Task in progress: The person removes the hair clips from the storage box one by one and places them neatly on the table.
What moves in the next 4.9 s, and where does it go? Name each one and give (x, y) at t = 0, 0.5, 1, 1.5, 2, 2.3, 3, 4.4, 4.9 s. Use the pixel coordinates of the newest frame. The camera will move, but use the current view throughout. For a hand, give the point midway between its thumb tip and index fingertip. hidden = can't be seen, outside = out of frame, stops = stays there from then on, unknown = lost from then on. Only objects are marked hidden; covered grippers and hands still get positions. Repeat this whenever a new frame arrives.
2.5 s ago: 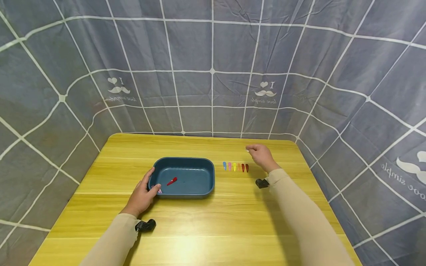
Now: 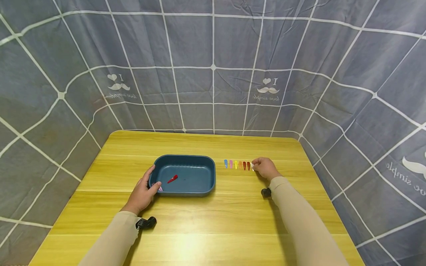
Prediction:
right hand: (251, 166) (251, 165) (251, 165) (251, 165) (251, 165) (251, 165) (251, 161) (189, 157) (174, 166)

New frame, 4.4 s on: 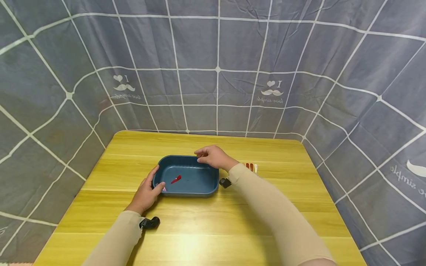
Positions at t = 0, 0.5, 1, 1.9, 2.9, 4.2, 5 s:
red hair clip: (176, 180) (176, 180) (176, 180) (175, 181) (174, 180) (184, 166) (205, 152)
right hand: (193, 157) (178, 166) (173, 173) (172, 180) (171, 181) (180, 166) (201, 152)

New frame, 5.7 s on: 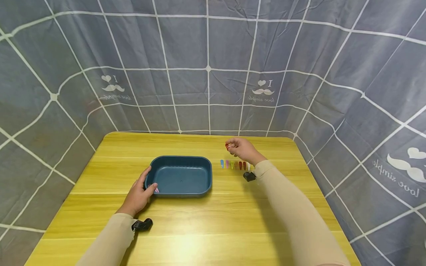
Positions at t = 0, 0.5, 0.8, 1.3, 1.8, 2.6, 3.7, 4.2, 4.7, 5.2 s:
red hair clip: (228, 147) (245, 153) (253, 158) (253, 163) (253, 164) (253, 165) stops
right hand: (225, 146) (243, 153) (251, 158) (251, 162) stops

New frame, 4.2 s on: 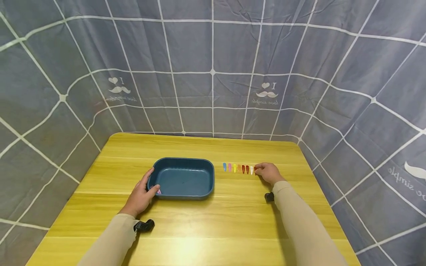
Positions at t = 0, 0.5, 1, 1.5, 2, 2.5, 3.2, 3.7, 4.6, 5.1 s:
right hand: (254, 169) (254, 169) (254, 169) (255, 162) (224, 149) (193, 154) (168, 168) (162, 177) (159, 194) (159, 192)

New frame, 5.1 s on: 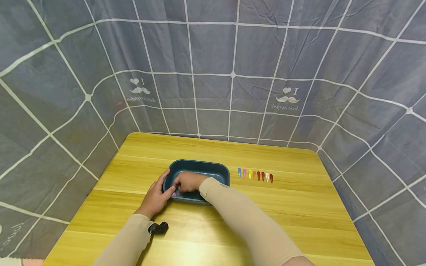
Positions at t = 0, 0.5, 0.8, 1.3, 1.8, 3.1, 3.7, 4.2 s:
pale pink hair clip: (174, 194) (174, 193) (175, 191) (175, 185) (176, 179) (210, 154) (224, 153) (230, 151)
right hand: (174, 193) (172, 195) (171, 194) (172, 189) (175, 183) (204, 154) (219, 151) (226, 149)

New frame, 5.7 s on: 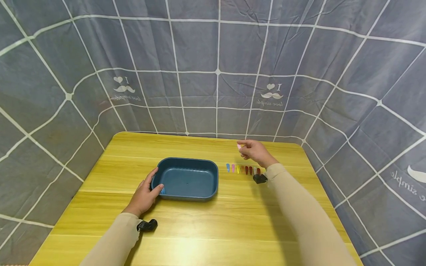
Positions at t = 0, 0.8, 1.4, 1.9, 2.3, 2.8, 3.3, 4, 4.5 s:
pale pink hair clip: (240, 147) (257, 152) (265, 162) (264, 169) (262, 171) stops
right hand: (236, 146) (254, 151) (263, 161) (262, 167) (260, 170) stops

